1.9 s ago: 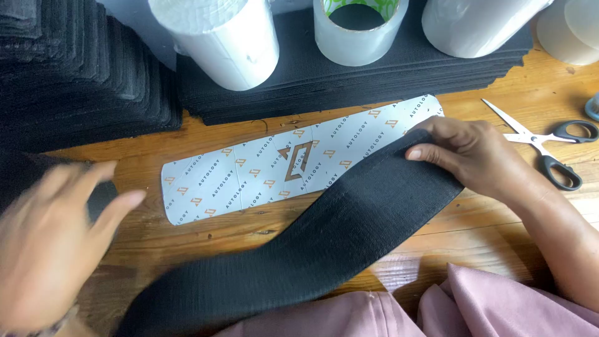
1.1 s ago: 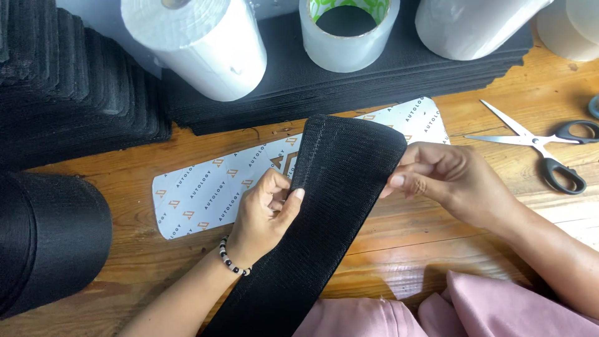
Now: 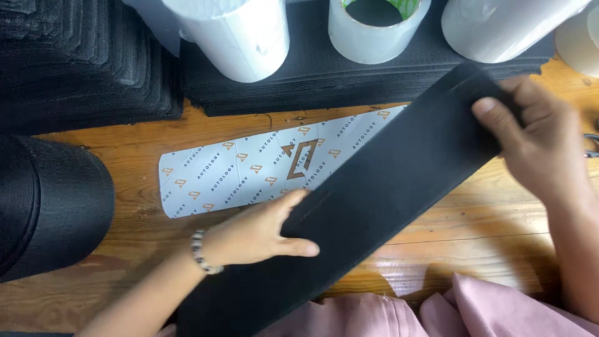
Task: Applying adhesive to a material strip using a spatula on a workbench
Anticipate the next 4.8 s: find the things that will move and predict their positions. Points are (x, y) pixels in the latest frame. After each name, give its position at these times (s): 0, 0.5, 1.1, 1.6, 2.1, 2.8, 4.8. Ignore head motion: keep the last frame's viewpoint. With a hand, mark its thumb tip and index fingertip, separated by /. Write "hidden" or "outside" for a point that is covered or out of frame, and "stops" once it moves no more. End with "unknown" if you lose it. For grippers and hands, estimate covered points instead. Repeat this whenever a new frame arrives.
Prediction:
black material strip: (351, 213) (317, 141) (317, 145) (311, 157) (316, 150) (318, 153) (283, 172)
light blue plastic brush: outside outside outside outside outside outside (542, 81)
left hand: (316, 251)/(319, 203) (169, 158)/(167, 149) (159, 145)/(163, 140) (188, 147)/(186, 125) (305, 180)/(306, 132) (318, 188)/(321, 138) (369, 202)/(377, 155)
right hand: (482, 103)/(486, 108) (483, 119)/(478, 115) (480, 138)/(486, 154) (453, 145)/(466, 166) (461, 139)/(470, 146) (453, 142)/(470, 114) (562, 93)/(559, 76)

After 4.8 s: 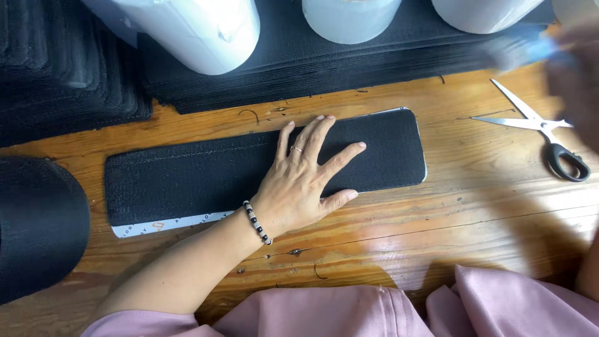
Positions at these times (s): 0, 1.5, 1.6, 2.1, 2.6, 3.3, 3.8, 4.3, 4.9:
black material strip: (264, 168) (264, 168) (264, 168) (274, 181) (293, 201) (176, 148) (171, 151) (178, 152) (198, 166)
white printed backing sheet: (215, 216) (215, 216) (215, 216) (304, 217) (289, 236) (208, 204) (208, 205) (209, 208) (217, 212)
light blue plastic brush: (533, 50) (425, 99) (424, 101) (432, 97) (432, 97) (329, 111) (287, 166) (296, 205) (356, 262)
left hand: (357, 194)/(362, 143) (354, 200)/(359, 144) (353, 201)/(354, 142) (337, 189)/(330, 120) (336, 189)/(339, 155) (105, 97)/(134, 90) (103, 94)/(130, 91) (103, 105)/(128, 101) (130, 135)/(152, 124)
right hand: (555, 62)/(552, 43) (433, 117)/(430, 80) (434, 119)/(424, 92) (388, 177)/(387, 130) (518, 71)/(522, 66) (354, 118)/(331, 97) (309, 163)/(286, 160) (318, 204)/(295, 199) (382, 260)/(364, 252)

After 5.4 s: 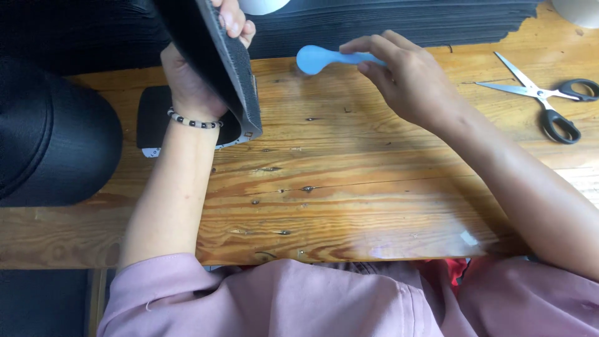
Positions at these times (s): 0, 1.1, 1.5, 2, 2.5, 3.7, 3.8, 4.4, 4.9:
black material strip: (236, 84) (241, 85) (269, 78) (281, 95) (280, 97) (263, 130) (269, 124) stops
white printed backing sheet: (248, 134) (268, 87) (300, 97) (314, 122) (312, 120) (266, 162) (208, 152) stops
light blue plastic brush: (342, 58) (434, 148) (509, 49) (447, 114) (475, 201) (435, 48) (427, 45) (475, 55) (440, 69)
left hand: (203, 29)/(216, 14) (232, 36)/(236, 9) (251, 38)/(267, 21) (264, 48)/(277, 39) (264, 46)/(279, 29) (320, 116)/(333, 93) (318, 115)/(333, 92) (318, 108)/(336, 85) (323, 102)/(334, 86)
right hand: (362, 65)/(345, 50) (475, 142)/(443, 137) (535, 59)/(520, 45) (492, 113)/(472, 105) (512, 186)/(475, 184) (451, 54)/(446, 38) (441, 51)/(433, 37) (494, 56)/(483, 48) (456, 75)/(446, 61)

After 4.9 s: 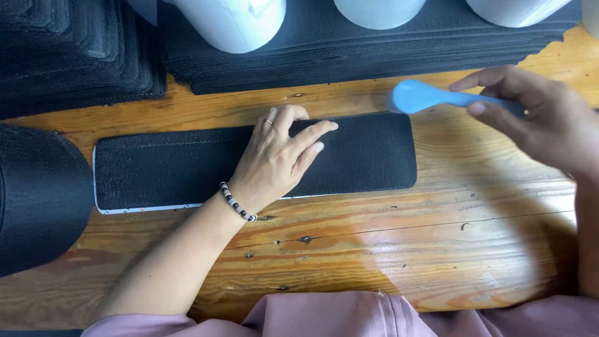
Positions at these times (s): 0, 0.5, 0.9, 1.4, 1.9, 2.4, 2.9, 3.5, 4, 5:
black material strip: (256, 163) (256, 163) (256, 163) (256, 163) (256, 163) (256, 163) (256, 163) (256, 163) (268, 161) (276, 150)
white printed backing sheet: (192, 205) (192, 205) (192, 205) (192, 205) (192, 205) (192, 205) (192, 205) (192, 205) (199, 201) (363, 187)
light blue plastic brush: (454, 98) (471, 103) (439, 109) (421, 131) (458, 108) (463, 150) (441, 110) (504, 106) (488, 98) (528, 104)
left hand: (322, 144)/(333, 125) (341, 179)/(339, 118) (341, 191)/(340, 118) (343, 191)/(340, 120) (341, 206)/(342, 126) (343, 196)/(342, 124) (341, 194)/(344, 127) (340, 197)/(347, 132) (345, 198)/(352, 136) (348, 193)/(355, 134)
right hand: (472, 109)/(461, 90) (499, 104)/(497, 111) (463, 110)/(461, 120) (440, 122)/(427, 138) (485, 89)/(473, 109) (480, 138)/(477, 158) (439, 138)/(419, 120) (442, 131)/(441, 143) (418, 125)/(444, 131) (564, 101)/(524, 98)

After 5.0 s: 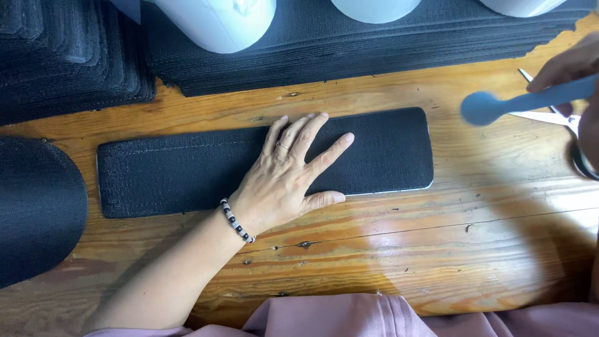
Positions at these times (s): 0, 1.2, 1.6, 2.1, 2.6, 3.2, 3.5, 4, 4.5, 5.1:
light blue plastic brush: (533, 99) (465, 101) (482, 124) (477, 92) (473, 88) (457, 130) (458, 102) (450, 101) (447, 92) (448, 98)
left hand: (345, 198)/(351, 138) (338, 191)/(350, 138) (338, 191)/(350, 139) (340, 190)/(351, 138) (343, 192)/(353, 138) (343, 193)/(353, 139) (334, 191)/(351, 137) (335, 191)/(336, 127) (340, 190)/(329, 123) (335, 191)/(336, 136)
right hand: (573, 96)/(530, 93) (491, 61)/(467, 95) (500, 72)/(484, 118) (520, 39)/(479, 83) (518, 37)/(476, 81) (479, 80)/(457, 128) (504, 70)/(457, 102) (478, 87)/(451, 97) (476, 75)/(450, 85) (473, 82)/(452, 92)

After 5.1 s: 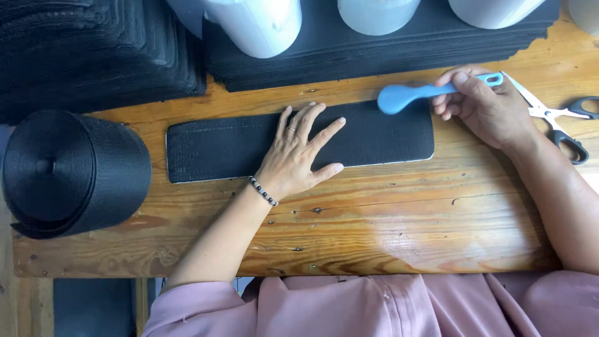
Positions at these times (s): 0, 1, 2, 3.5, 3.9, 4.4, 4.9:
light blue plastic brush: (437, 90) (428, 97) (453, 79) (451, 84) (457, 78) (468, 118) (458, 124)
right hand: (457, 76)/(441, 85) (447, 79)/(426, 96) (475, 58)/(453, 77) (471, 62)/(447, 82) (479, 56)/(454, 78) (479, 92)/(467, 116) (465, 101)/(455, 125)

